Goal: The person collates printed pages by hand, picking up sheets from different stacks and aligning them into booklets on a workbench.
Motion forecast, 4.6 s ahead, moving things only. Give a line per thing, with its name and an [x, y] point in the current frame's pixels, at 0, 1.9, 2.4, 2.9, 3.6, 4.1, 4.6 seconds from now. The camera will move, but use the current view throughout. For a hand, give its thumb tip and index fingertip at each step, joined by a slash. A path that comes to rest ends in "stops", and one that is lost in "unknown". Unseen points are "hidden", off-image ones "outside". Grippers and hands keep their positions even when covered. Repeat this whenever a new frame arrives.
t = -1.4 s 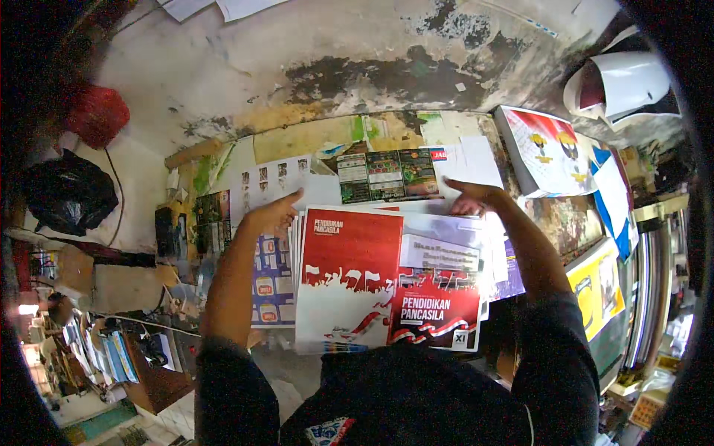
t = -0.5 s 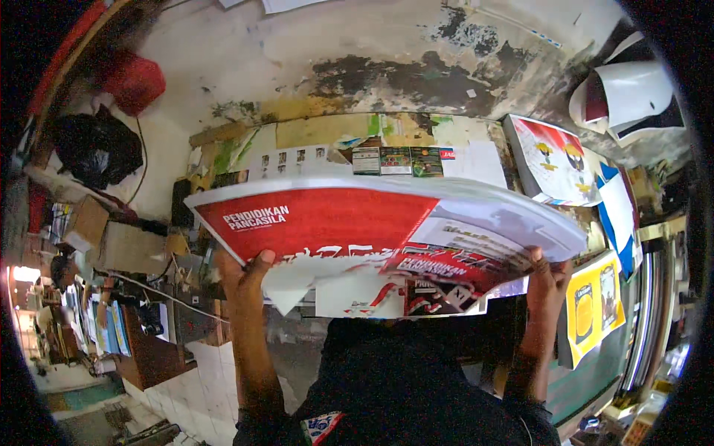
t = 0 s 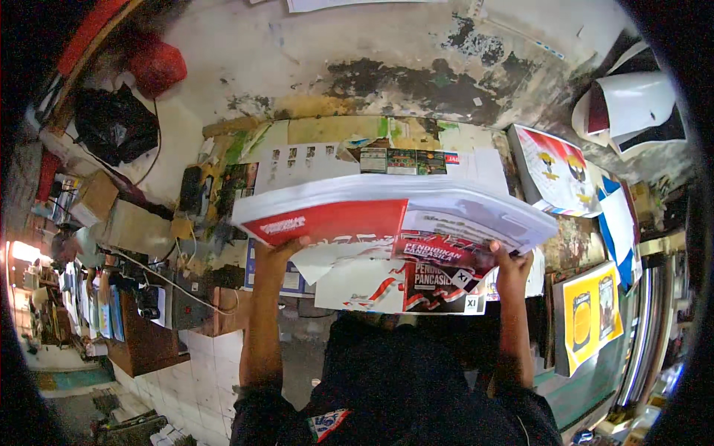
batch of red-and-white printed covers: [399, 234] [418, 152] stops
batch of red-and-white printed covers: [399, 288] [406, 257] [404, 258] [413, 265] [413, 265] [413, 265] [398, 265]
left hand: [307, 241]/[286, 217] [322, 309]/[317, 300] [318, 294]/[313, 294] [293, 265]/[288, 262] [356, 161]/[348, 178] [326, 187]/[305, 176] [309, 254]/[303, 254]
right hand: [493, 244]/[510, 231] [483, 310]/[479, 308] [470, 312]/[474, 309] [505, 291]/[508, 292] [508, 185]/[499, 201] [524, 255]/[522, 250] [476, 326]/[482, 322]

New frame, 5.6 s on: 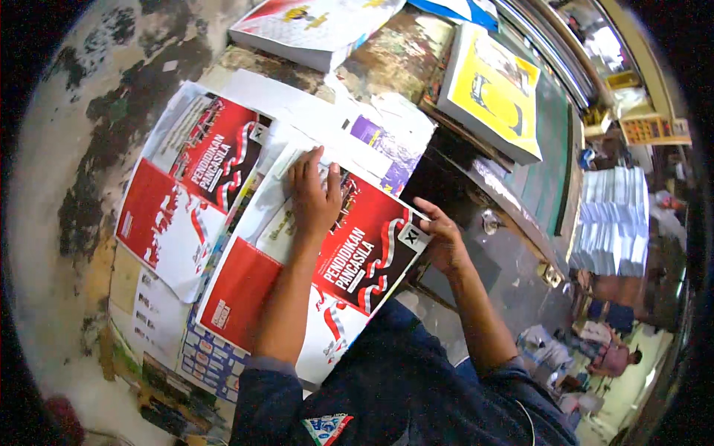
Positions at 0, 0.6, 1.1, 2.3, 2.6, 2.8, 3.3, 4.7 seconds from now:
batch of red-and-white printed covers: [309, 273] [292, 265] [293, 270] [304, 287] [309, 282] [308, 279] [313, 296] [305, 295]
left hand: [336, 166]/[323, 146] [324, 168]/[319, 150] [330, 163]/[320, 147] [277, 373]/[270, 371] [279, 361]/[265, 377] [288, 370]/[277, 363] [264, 360]/[245, 357] [251, 279]/[241, 273]
right hand: [422, 220]/[416, 202] [368, 243]/[390, 200] [398, 218]/[412, 197] [314, 200]/[302, 185] [319, 198]/[306, 184] [314, 199]/[305, 181] [301, 209]/[293, 195] [268, 241]/[260, 241]

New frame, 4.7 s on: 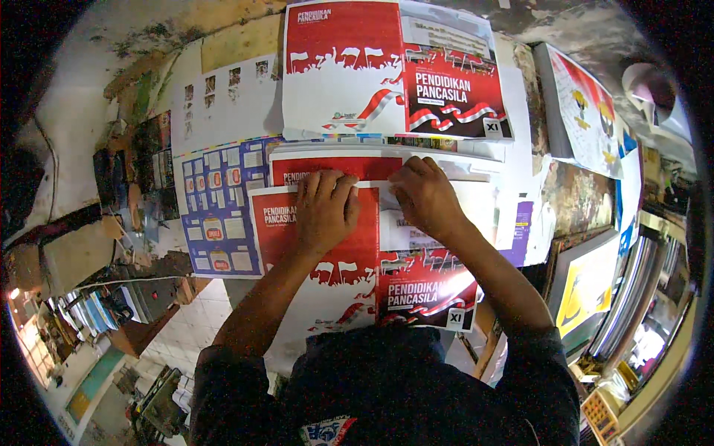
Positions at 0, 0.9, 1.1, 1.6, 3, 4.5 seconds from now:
batch of red-and-white printed covers: [376, 256] [377, 254] [376, 261] [380, 278] [413, 320] [406, 65]
left hand: [353, 192]/[352, 178] [364, 212]/[358, 193] [363, 210]/[357, 191] [273, 220]/[251, 197] [249, 210]/[228, 182] [293, 134]/[279, 85]
right hand: [401, 188]/[397, 181] [398, 211]/[388, 194] [395, 209]/[386, 195] [452, 219]/[457, 192] [531, 257]/[534, 235] [494, 142]/[505, 100]

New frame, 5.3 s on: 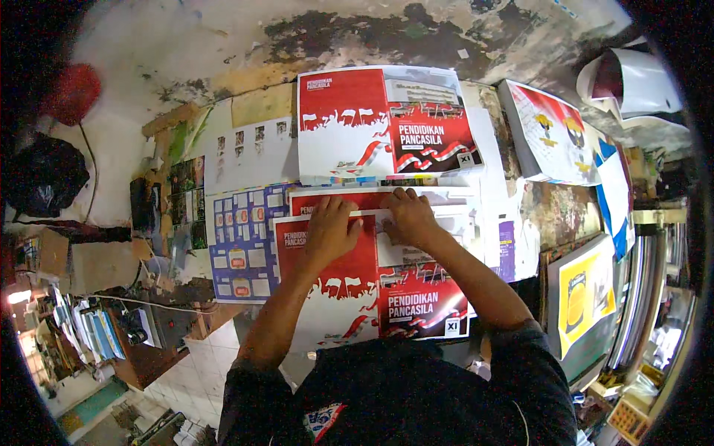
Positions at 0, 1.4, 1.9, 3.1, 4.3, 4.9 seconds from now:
batch of red-and-white printed covers: [377, 277] [377, 278] [379, 274] [395, 124] [388, 122] [388, 122]
left hand: [357, 221]/[353, 207] [364, 232]/[358, 218] [284, 282]/[270, 272] [313, 193]/[292, 149] [297, 315]/[282, 294] [331, 310]/[296, 274]
right hand: [390, 224]/[388, 203] [391, 230]/[382, 216] [482, 212]/[475, 200] [468, 191]/[483, 141] [467, 324]/[484, 307] [458, 315]/[471, 306]

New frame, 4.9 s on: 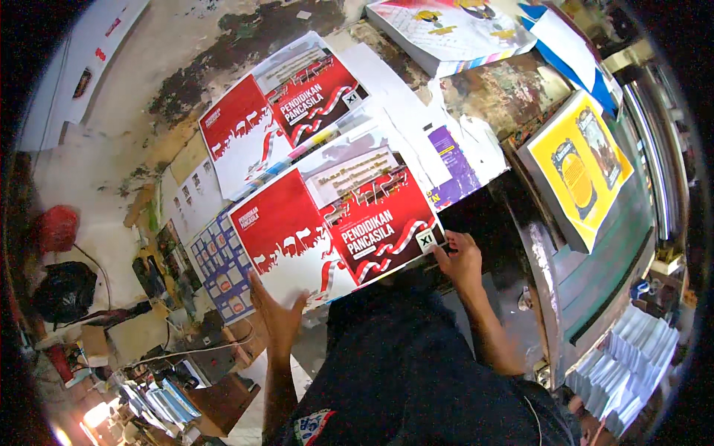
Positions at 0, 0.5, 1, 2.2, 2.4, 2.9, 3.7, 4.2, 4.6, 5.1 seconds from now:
batch of red-and-white printed covers: [328, 226] [335, 223] [321, 215] [340, 241] [313, 231] [321, 237] [324, 239] [331, 239] [333, 242] [320, 238]
left hand: [301, 292]/[251, 272] [364, 200]/[345, 170] [366, 203]/[350, 174] [283, 262]/[270, 247] [267, 305]/[258, 298] [273, 309]/[266, 296] [280, 313]/[277, 309] [275, 206]/[267, 190] [283, 201]/[281, 191] [289, 209]/[285, 198]
right hand: [437, 248]/[448, 233] [443, 248]/[453, 235] [386, 223]/[419, 202] [413, 247]/[417, 244] [401, 257]/[410, 249] [368, 179]/[366, 163] [367, 181]/[363, 165] [324, 180]/[315, 167] [320, 186]/[315, 175] [321, 185]/[309, 181]

